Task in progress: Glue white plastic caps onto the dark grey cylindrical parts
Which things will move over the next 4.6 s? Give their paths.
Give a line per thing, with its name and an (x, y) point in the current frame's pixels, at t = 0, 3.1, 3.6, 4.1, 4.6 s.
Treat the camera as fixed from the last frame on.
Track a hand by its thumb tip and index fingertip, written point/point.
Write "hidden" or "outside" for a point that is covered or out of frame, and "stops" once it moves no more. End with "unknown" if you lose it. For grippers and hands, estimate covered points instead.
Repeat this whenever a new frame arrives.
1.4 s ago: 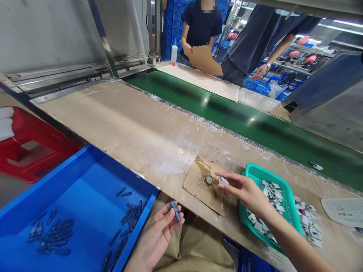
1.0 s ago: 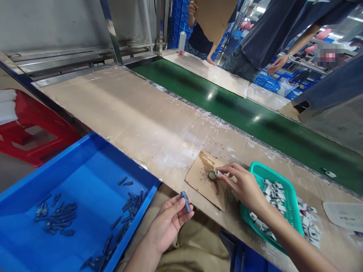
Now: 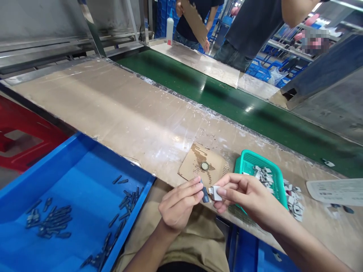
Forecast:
white plastic cap: (217, 193) (302, 146) stops
dark grey cylindrical part: hidden (129, 197) (174, 191) (198, 189) (204, 199)
white plastic cap: hidden (235, 166) (206, 166) (218, 187) (218, 204)
left hand: (197, 197)/(203, 198) (134, 206)/(133, 197) (174, 196)/(171, 192) (194, 195)/(196, 196) (198, 212)/(212, 214)
right hand: (216, 190)/(213, 194) (243, 170)/(236, 164) (207, 168)/(204, 167) (220, 188)/(218, 192) (218, 209)/(221, 208)

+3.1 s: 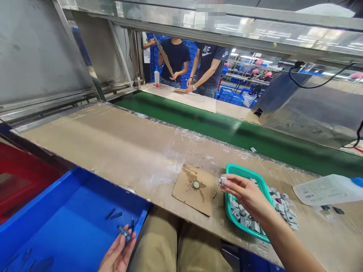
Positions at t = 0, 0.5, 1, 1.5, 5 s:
dark grey cylindrical part: (124, 233) (170, 218) (195, 212) (203, 223) (258, 142)
white plastic cap: (223, 181) (193, 184) (201, 200) (204, 217) (261, 143)
left hand: (130, 239)/(129, 228) (169, 218)/(167, 215) (186, 213)/(187, 212) (191, 229)/(198, 223) unknown
right hand: (224, 182)/(220, 178) (198, 185)/(196, 185) (204, 199)/(205, 204) (203, 217)/(207, 219) unknown

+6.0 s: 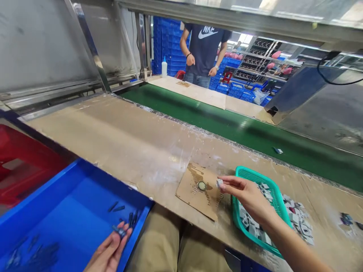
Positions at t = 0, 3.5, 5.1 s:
white plastic cap: (220, 183) (339, 170) (339, 170)
dark grey cylindrical part: hidden (111, 247) (212, 238)
white plastic cap: hidden (220, 182) (217, 230)
left hand: (125, 236)/(126, 226) (126, 245)/(117, 244) (198, 239)/(208, 236)
right hand: (220, 184)/(216, 179) (218, 184)/(216, 177) (222, 238)/(228, 221)

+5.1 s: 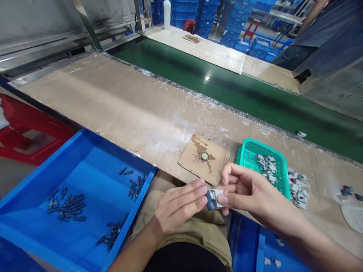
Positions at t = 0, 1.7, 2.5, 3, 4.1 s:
white plastic cap: (218, 198) (294, 117) stops
dark grey cylindrical part: hidden hidden (127, 193) hidden (164, 186)
left hand: (196, 200)/(206, 198) (132, 194)/(132, 186) (133, 189)/(131, 192) unknown
right hand: (220, 201)/(227, 187) (240, 167)/(237, 165) (296, 163)/(294, 159) (254, 172)/(248, 170) (206, 156)/(205, 149)

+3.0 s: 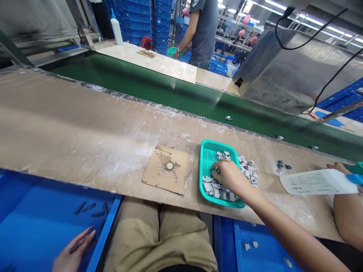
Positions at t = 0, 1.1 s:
right hand: (215, 172)/(211, 171) (169, 169)/(168, 162)

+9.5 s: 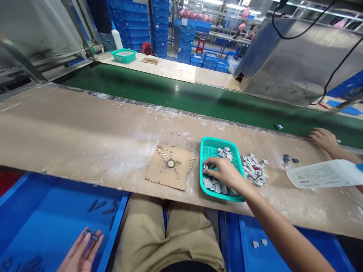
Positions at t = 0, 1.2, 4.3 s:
white plastic cap: (205, 167) (168, 165) hidden
right hand: (204, 171)/(203, 167) (168, 166)/(168, 164) (204, 154)/(201, 150)

